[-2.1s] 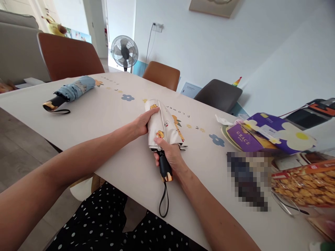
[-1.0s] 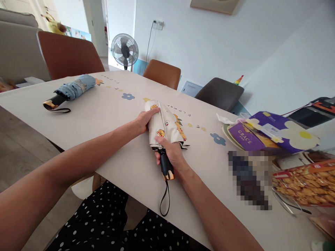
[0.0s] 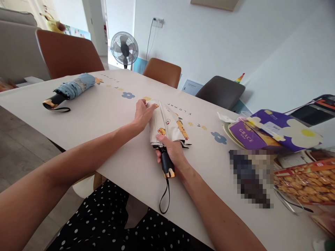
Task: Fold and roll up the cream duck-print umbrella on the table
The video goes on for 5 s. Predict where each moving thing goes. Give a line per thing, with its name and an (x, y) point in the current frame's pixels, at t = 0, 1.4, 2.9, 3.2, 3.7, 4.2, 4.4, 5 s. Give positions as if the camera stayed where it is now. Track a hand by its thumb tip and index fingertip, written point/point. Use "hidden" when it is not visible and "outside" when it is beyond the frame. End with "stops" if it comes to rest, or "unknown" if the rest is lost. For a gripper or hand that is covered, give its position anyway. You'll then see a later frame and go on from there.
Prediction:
left hand: (156, 105)/(149, 104) (168, 117)/(164, 117) (182, 133)/(182, 121) (184, 146)/(185, 138) (190, 112)/(190, 116) (145, 107)/(141, 110) (140, 117)/(134, 120) (136, 120)/(135, 116)
right hand: (156, 135)/(159, 141) (153, 137)/(155, 142) (156, 138)/(156, 140) (157, 138)/(157, 137) (157, 139)/(157, 143) (160, 131)/(157, 135) (165, 128)/(162, 136) (162, 132)/(163, 139)

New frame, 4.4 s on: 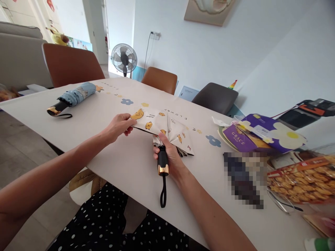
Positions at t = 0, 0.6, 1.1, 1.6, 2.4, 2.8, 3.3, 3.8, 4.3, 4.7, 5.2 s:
left hand: (137, 122)/(132, 125) (134, 124)/(133, 121) (167, 126)/(163, 124) (166, 122)/(165, 124) (163, 117)/(163, 118) (163, 116)/(164, 117) (162, 119)/(160, 120) (160, 122)/(157, 123) (154, 120)/(152, 112) (156, 123)/(160, 118) (157, 125)/(160, 121)
right hand: (160, 132)/(158, 139) (157, 136)/(158, 142) (156, 138)/(156, 142) (153, 140)/(153, 145) (151, 137)/(150, 138) (151, 137)/(151, 140) stops

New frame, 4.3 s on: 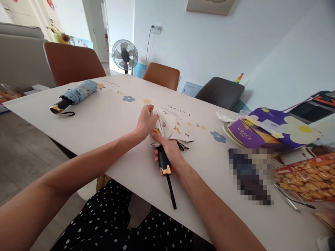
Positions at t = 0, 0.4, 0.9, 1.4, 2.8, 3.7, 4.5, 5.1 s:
left hand: (157, 116)/(154, 108) (158, 119)/(162, 114) (159, 121)/(163, 117) (160, 122)/(163, 120) (160, 124)/(164, 124) stops

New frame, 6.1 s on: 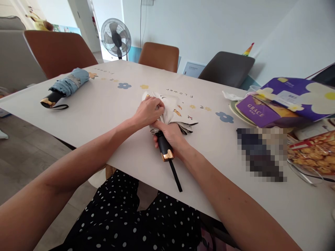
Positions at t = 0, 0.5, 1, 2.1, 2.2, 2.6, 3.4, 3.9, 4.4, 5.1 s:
left hand: (161, 108)/(164, 110) (161, 108)/(164, 110) (161, 108)/(164, 110) (161, 109)/(164, 111) (161, 109)/(164, 110) (161, 108)/(164, 111) (160, 109)/(164, 109) (160, 109)/(162, 105) (161, 109)/(162, 105) (169, 108)/(166, 111)

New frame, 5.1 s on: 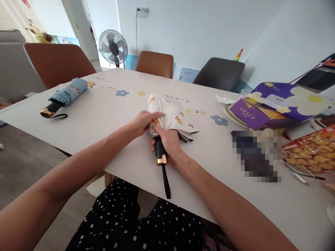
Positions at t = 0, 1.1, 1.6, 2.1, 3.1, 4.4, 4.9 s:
cream duck-print folding umbrella: (162, 121) (186, 119) (184, 120) (186, 117) (177, 115) (169, 108) (163, 113)
left hand: (165, 115)/(162, 117) (176, 110)/(177, 105) (201, 141)/(210, 135) (218, 105)/(232, 98) (146, 110)/(150, 113) unknown
right hand: (153, 125)/(153, 130) (172, 120)/(172, 124) (176, 127)/(189, 117) (171, 119)/(175, 124) (170, 116)/(171, 124) (159, 118)/(159, 122) (151, 123)/(152, 129)

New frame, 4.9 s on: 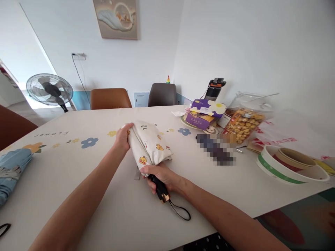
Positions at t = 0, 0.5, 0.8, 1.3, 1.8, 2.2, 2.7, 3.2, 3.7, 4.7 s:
cream duck-print folding umbrella: (147, 152) (151, 152) (151, 151) (152, 151) (154, 151) (155, 148) (159, 146) (159, 147) (155, 150) (153, 149)
left hand: (134, 124)/(133, 124) (170, 148)/(170, 142) (173, 151)/(177, 150) (174, 138)/(177, 139) (137, 131)/(142, 126) (124, 142)/(125, 139) (127, 150)/(132, 151) (146, 144)/(144, 135) (151, 134)/(144, 128) (148, 145)/(146, 149)
right hand: (143, 169)/(145, 174) (148, 161)/(147, 163) (150, 162)/(148, 161) (149, 166)/(147, 163) (147, 161)/(147, 164) (154, 152)/(152, 159) (157, 153)/(159, 157) (150, 161)/(154, 164) (149, 168)/(153, 171) (150, 161)/(154, 172)

